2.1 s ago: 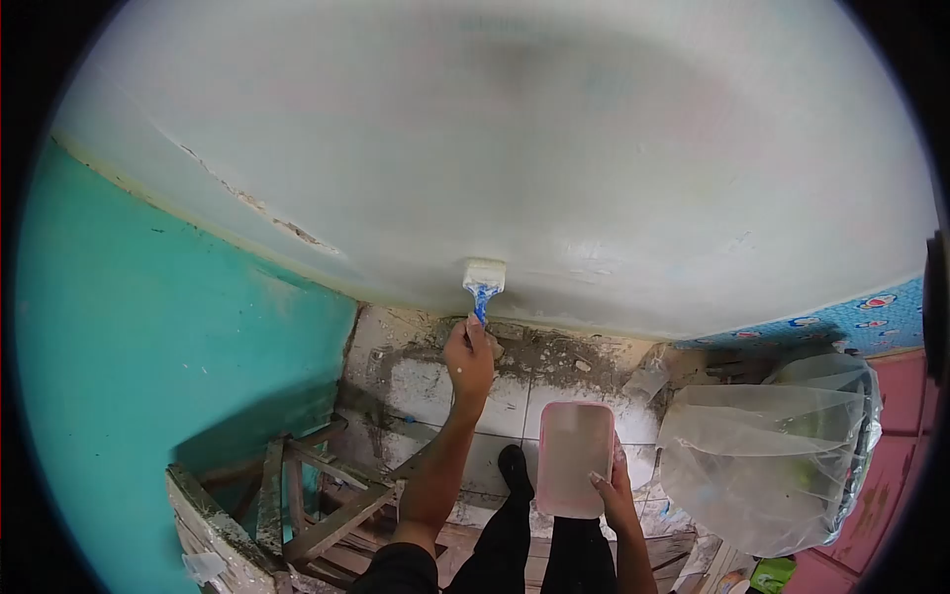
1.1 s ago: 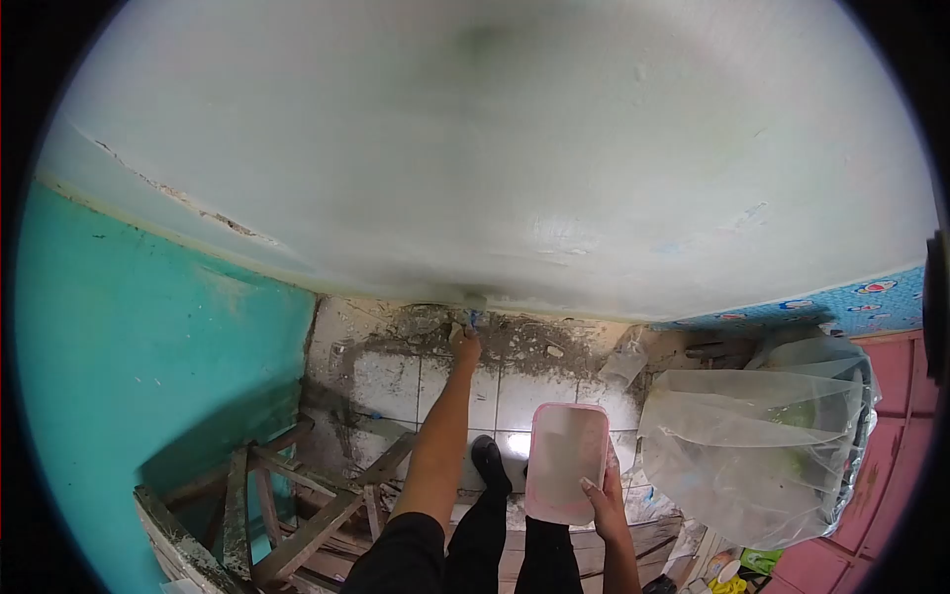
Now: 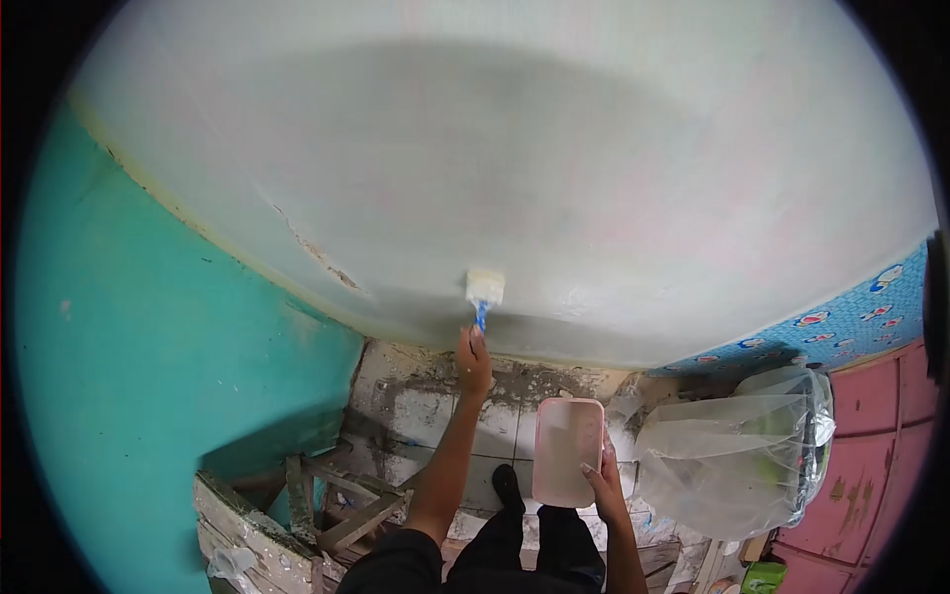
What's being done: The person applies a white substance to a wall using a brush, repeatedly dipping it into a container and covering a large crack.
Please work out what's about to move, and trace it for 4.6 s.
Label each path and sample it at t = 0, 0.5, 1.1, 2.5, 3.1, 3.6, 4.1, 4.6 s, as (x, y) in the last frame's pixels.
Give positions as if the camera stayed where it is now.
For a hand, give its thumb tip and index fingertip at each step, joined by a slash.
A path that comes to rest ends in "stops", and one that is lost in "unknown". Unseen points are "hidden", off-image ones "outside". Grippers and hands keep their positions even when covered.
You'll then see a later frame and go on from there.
blue-handled paintbrush: (482, 306) (477, 331) (464, 303) (450, 205) (496, 284) (438, 80) (508, 344) (355, 37)
pink rectangular plastic container: (568, 451) (566, 458) (556, 456) (644, 421) (624, 431) (607, 434) (621, 444) (603, 438)
left hand: (477, 331)/(482, 334) (469, 339)/(475, 356) (455, 327)/(460, 334) (449, 259)/(465, 268) (488, 291)/(504, 316) (429, 168)/(466, 172) (499, 356)/(510, 366) (298, 99)/(370, 136)
right hand: (581, 470)/(598, 430) (581, 474)/(599, 437) (571, 474)/(589, 434) (666, 440)/(675, 389) (646, 450)/(653, 407) (630, 452)/(634, 410) (643, 463)/(651, 421) (626, 459)/(633, 416)

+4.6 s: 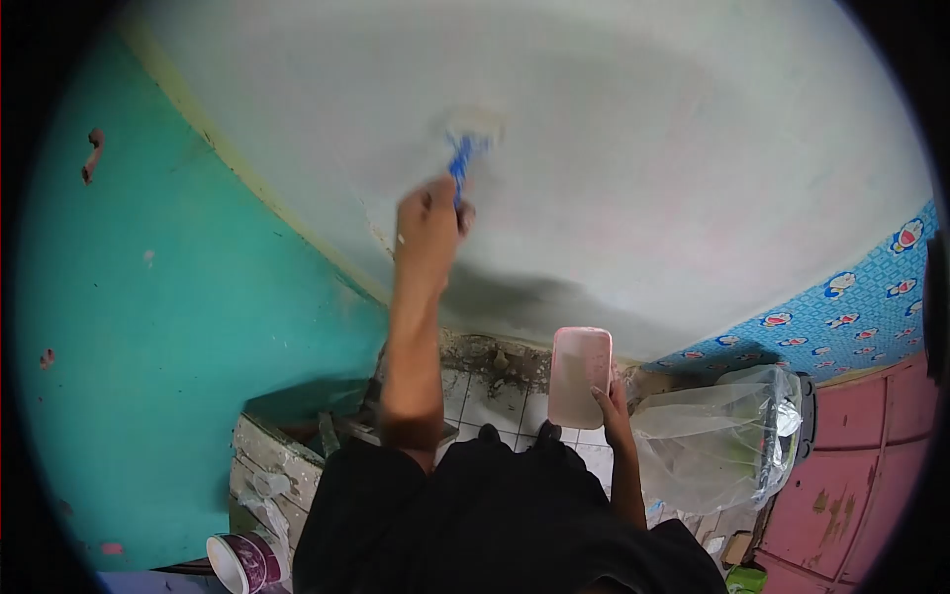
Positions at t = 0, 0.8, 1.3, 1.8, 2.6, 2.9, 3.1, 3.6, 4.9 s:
blue-handled paintbrush: (466, 151) (496, 286) (448, 183) (481, 258) (437, 194) (479, 273) (485, 304) (505, 319) (540, 362)
pink rectangular plastic container: (580, 377) (579, 381) (564, 375) (556, 376) (543, 379) (547, 376) (547, 369) (532, 364) (547, 359)
left hand: (446, 175)/(470, 191) (487, 302)/(496, 310) (431, 203)/(455, 215) (473, 285)/(481, 289) (427, 231)/(444, 236) (471, 295)/(475, 304) (473, 322)/(474, 335) (479, 324)/(477, 320) (551, 362)/(537, 358)
right hand: (595, 392)/(604, 365) (593, 395)/(603, 367) (578, 388)/(585, 364) (570, 390)/(580, 362) (557, 392)/(567, 367) (561, 390)/(572, 365) (562, 384)/(571, 361) (547, 379)/(558, 349) (567, 369)/(568, 349)

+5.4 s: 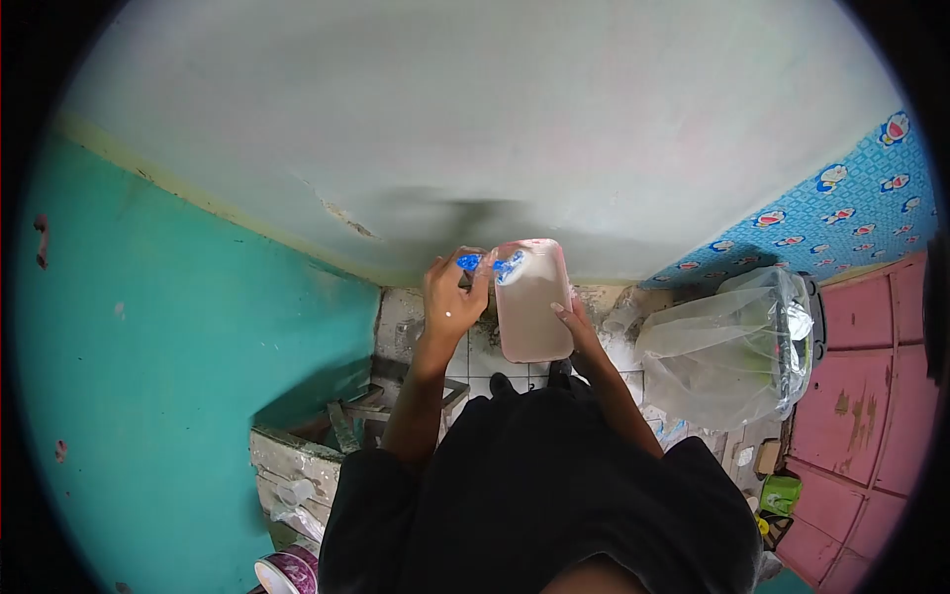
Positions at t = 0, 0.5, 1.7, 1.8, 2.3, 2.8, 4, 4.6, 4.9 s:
blue-handled paintbrush: (500, 267) (506, 264) (503, 279) (499, 282) (471, 260) (319, 72) (406, 188) hidden (347, 12)
pink rectangular plastic container: (533, 300) (534, 301) (522, 302) (530, 297) (551, 268) (544, 279) (553, 289) (545, 297) (555, 298)
left hand: (487, 265)/(485, 258) (501, 283)/(499, 270) (464, 273)/(477, 294) (458, 278)/(473, 295) (434, 276)/(441, 266) (308, 86)/(305, 67) (412, 209)/(409, 195) unknown
right hand: (557, 308)/(555, 282) (559, 314)/(551, 291) (548, 315)/(548, 281) (553, 310)/(555, 278) (575, 289)/(578, 255) (570, 296)/(569, 264) (576, 310)/(578, 277) (568, 318)/(572, 283) (578, 319)/(579, 286)

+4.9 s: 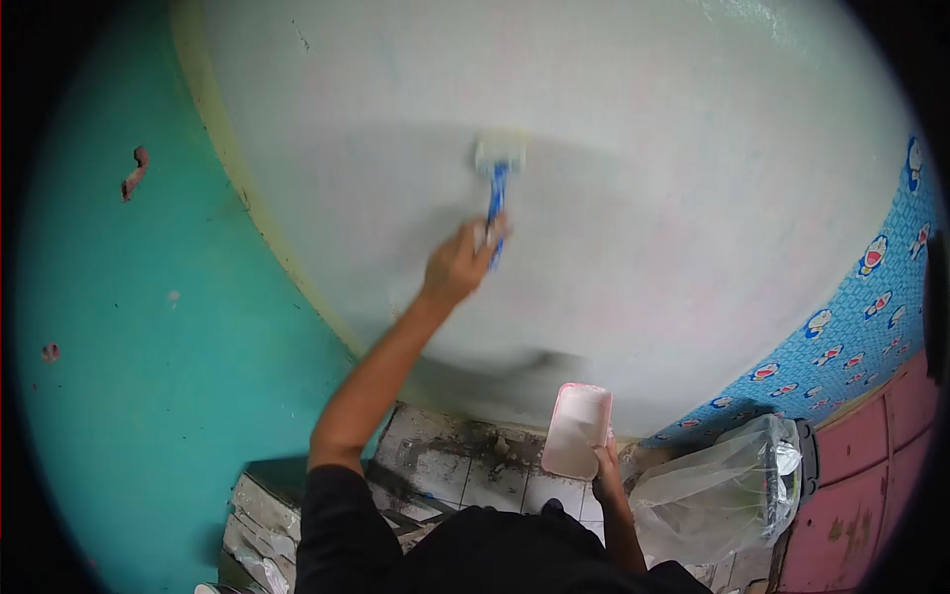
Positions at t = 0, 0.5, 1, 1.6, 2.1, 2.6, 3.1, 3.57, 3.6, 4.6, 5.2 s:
blue-handled paintbrush: (500, 177) (486, 315) (439, 123) (489, 342) (486, 308) (483, 267) (493, 359) (449, 239) (448, 238) (502, 383) (490, 348)
left hand: (493, 237)/(502, 216) (484, 328)/(486, 320) (438, 175)/(443, 146) (485, 363)/(487, 350) (398, 52)/(409, 22) (471, 324)/(481, 299) (485, 376)/(490, 365) (437, 289)/(442, 267) (437, 289)/(441, 267) (500, 393)/(507, 395) (487, 373)/(494, 377)

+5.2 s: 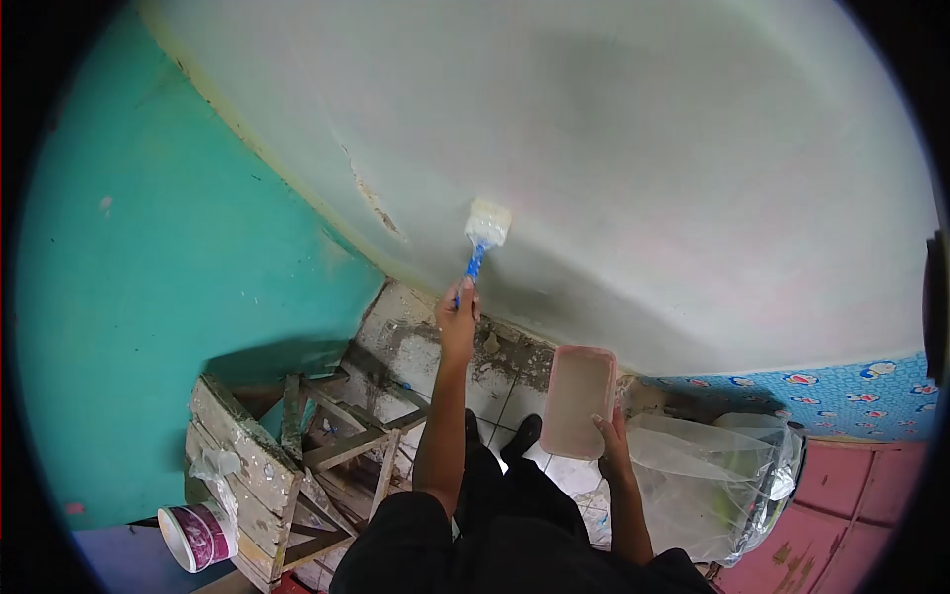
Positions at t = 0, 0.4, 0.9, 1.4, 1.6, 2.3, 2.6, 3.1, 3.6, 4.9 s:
blue-handled paintbrush: (479, 249) (490, 315) (477, 273) (495, 300) (493, 322) (483, 274) (492, 303) (495, 321) (465, 272) (450, 258)
pink rectangular plastic container: (579, 402) (575, 404) (568, 401) (554, 397) (554, 399) (554, 404) (540, 410) (536, 417) (531, 408) (528, 407)
left hand: (468, 286)/(478, 291) (483, 330)/(487, 337) (461, 296)/(470, 307) (486, 321)/(489, 326) (488, 332)/(490, 339) (473, 302)/(483, 304) (487, 318)/(491, 327) (491, 328)/(493, 337) (457, 297)/(467, 301) (441, 287)/(451, 291)
right hand: (595, 422)/(604, 392) (589, 422)/(601, 392) (583, 418)/(594, 388) (567, 413)/(578, 385) (567, 417)/(579, 387) (565, 422)/(580, 394) (549, 425)/(563, 401) (544, 431)/(559, 409) (540, 425)/(553, 400) (538, 422)/(552, 394)

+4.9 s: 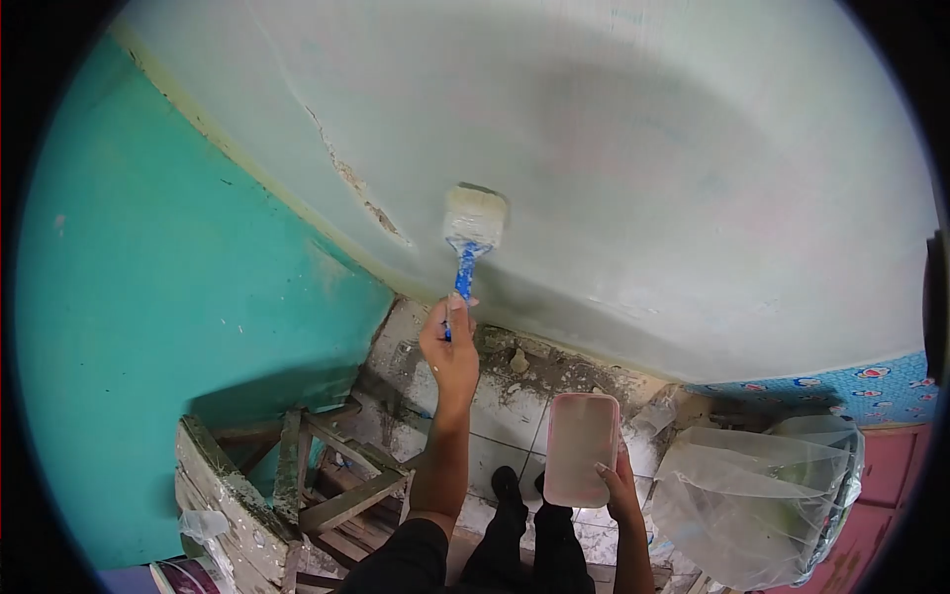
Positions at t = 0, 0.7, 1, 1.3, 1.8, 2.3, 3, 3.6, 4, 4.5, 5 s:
blue-handled paintbrush: (468, 257) (509, 318) (488, 243) (457, 141) (494, 316) (369, 41) (490, 281) outside (475, 286) hidden (484, 216)
pink rectangular plastic container: (582, 450) (598, 446) (621, 436) (652, 435) (664, 437) (653, 414) (663, 434) (655, 431) (674, 441) (662, 426) (670, 427)
left hand: (457, 300)/(473, 305) (502, 327)/(507, 339) (461, 273)/(483, 294) (431, 214)/(467, 230) (487, 331)/(497, 342) (315, 130)/(368, 158) (475, 303)/(485, 322) (324, 43)/(390, 75) (457, 300)/(471, 319) unknown
right hand: (598, 470)/(611, 430) (611, 465)/(623, 431) (641, 459)/(651, 413) (679, 462)/(686, 403) (691, 463)/(695, 402) (695, 447)/(693, 373) (694, 474)/(704, 409) (684, 476)/(697, 400) (702, 481)/(710, 413) (693, 468)/(702, 397) (701, 466)/(709, 398)

